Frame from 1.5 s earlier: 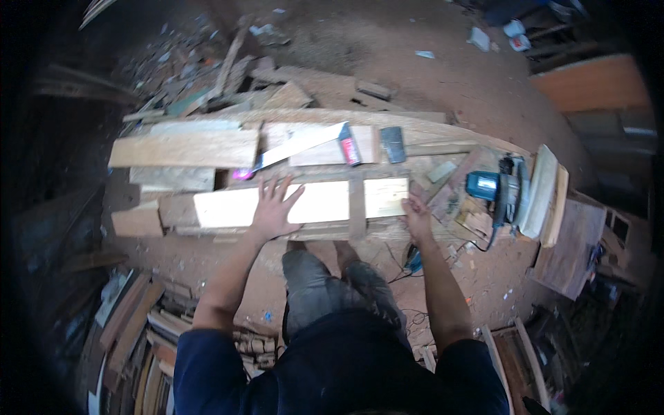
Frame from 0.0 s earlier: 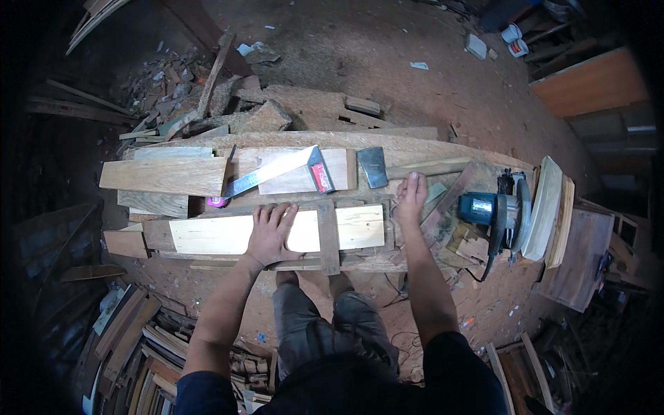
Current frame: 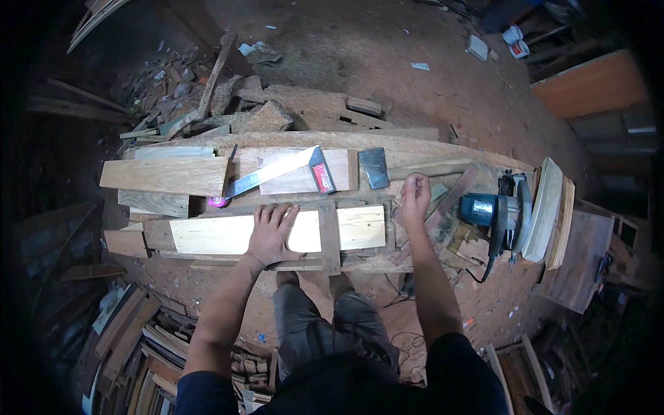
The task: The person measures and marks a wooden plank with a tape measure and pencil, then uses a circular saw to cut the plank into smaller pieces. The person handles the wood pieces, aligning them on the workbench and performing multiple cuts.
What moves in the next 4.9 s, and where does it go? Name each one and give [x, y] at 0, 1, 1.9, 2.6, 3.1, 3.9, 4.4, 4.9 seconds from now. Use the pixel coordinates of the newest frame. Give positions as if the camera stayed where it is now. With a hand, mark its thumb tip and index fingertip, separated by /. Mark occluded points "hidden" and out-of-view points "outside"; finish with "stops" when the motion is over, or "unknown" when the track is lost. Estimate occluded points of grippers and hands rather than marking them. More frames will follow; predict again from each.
axe with wooden handle: [405, 169] [405, 169] [405, 169] [410, 167] [441, 230] [431, 226] [458, 188] [471, 176]
left hand: [301, 256]/[296, 205] [308, 259]/[304, 207] [315, 257]/[317, 210] stops
right hand: [404, 179]/[405, 178] [366, 250]/[359, 201] [427, 200]/[426, 191] [405, 176]/[401, 167] [430, 228]/[439, 212] [423, 212]/[425, 209] [454, 182]/[463, 175] [485, 226]/[494, 224]

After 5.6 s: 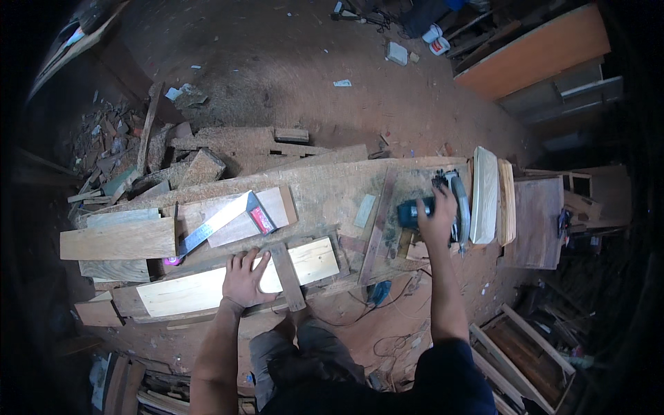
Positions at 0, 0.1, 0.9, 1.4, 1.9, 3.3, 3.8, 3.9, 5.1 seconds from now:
teal circular saw: [436, 211] [436, 210] [448, 253] [356, 307] [357, 306] [446, 205] stops
short mitred wooden block: [414, 247] [414, 247] [414, 247] [414, 247] [414, 247] [434, 237] [379, 255] [346, 273] [383, 201]
right hand: [420, 204]/[436, 188] [430, 225]/[445, 209] [465, 272]/[467, 265] [379, 328]/[377, 319] [381, 327]/[380, 318] [421, 261]/[455, 227] [371, 276]/[375, 251] [351, 285]/[351, 256] [366, 231]/[393, 205]

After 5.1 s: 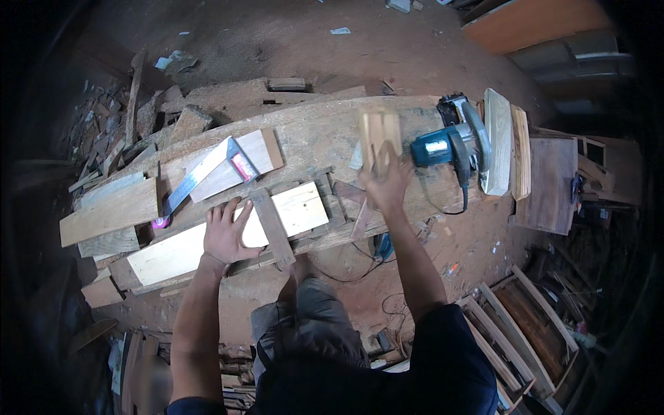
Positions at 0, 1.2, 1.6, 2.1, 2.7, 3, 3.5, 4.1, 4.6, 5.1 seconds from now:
teal circular saw: [454, 144] [493, 188] [368, 264] [335, 264] [438, 220] [456, 156] stops
short mitred wooden block: [380, 140] [391, 151] [391, 151] [391, 151] [391, 151] [391, 151] [395, 152] [337, 226] [383, 163] [383, 163]
right hand: [363, 174]/[392, 145] [520, 205]/[516, 206] [408, 282]/[399, 273] [371, 282]/[361, 277] [455, 241]/[454, 239] [456, 165]/[471, 163] [394, 179]/[407, 161] [349, 261]/[347, 233] [408, 177]/[434, 161] [447, 170]/[458, 164]

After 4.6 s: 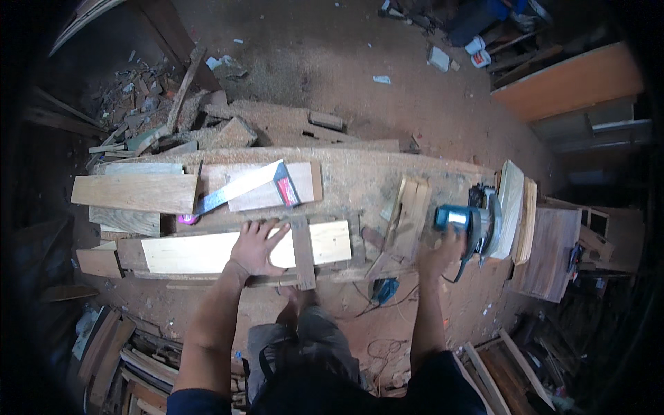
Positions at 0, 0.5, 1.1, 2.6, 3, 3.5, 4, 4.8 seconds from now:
teal circular saw: [471, 222] [468, 219] [458, 306] [356, 296] [416, 289] [468, 233] stops
short mitred wooden block: [408, 216] [408, 216] [408, 216] [408, 216] [408, 216] [408, 216] [412, 207] [366, 239]
right hand: [429, 233]/[454, 223] [461, 232]/[471, 228] [470, 320]/[472, 319] [371, 327]/[373, 314] [422, 319]/[423, 313] [453, 244]/[468, 237] [396, 233]/[423, 222] [362, 279]/[383, 251]

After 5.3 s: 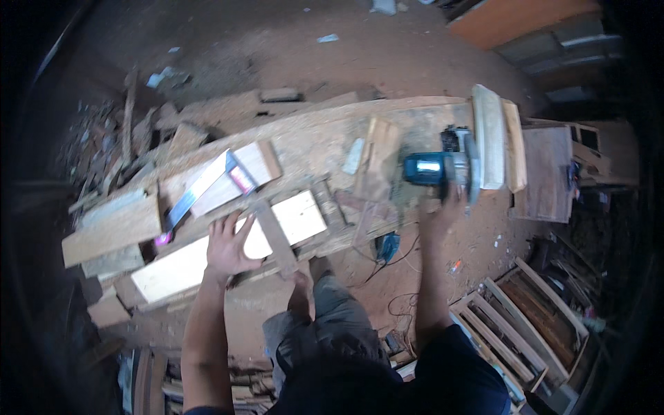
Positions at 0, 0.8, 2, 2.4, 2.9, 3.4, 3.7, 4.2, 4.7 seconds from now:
teal circular saw: [444, 168] [424, 247] [343, 269] [341, 267] [338, 260] [337, 255] [336, 251] [334, 242] [327, 230]
right hand: [424, 191]/[446, 181] [448, 272]/[451, 261] [368, 296]/[370, 286] [367, 294]/[369, 284] [366, 289]/[367, 280] [366, 283]/[365, 274] [365, 280]/[364, 270] [365, 270]/[362, 260] [363, 254]/[360, 241]

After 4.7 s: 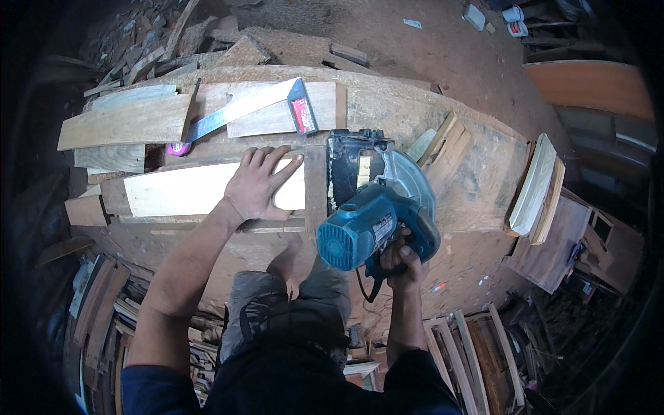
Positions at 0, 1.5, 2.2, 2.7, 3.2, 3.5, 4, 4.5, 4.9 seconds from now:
teal circular saw: [376, 207] [368, 241] [378, 192] [483, 191] [498, 181] [504, 193] stops
small pale wood offcut: hidden hidden hidden hidden hidden hidden [398, 145] [402, 135] [522, 267]
right hand: [404, 248]/[402, 233] [388, 280]/[389, 265] [396, 226]/[394, 203] [495, 226]/[498, 209] [487, 196]/[507, 195] [361, 201]/[370, 158] [412, 147]/[413, 135] [406, 158]/[417, 128] [505, 269]/[536, 269]

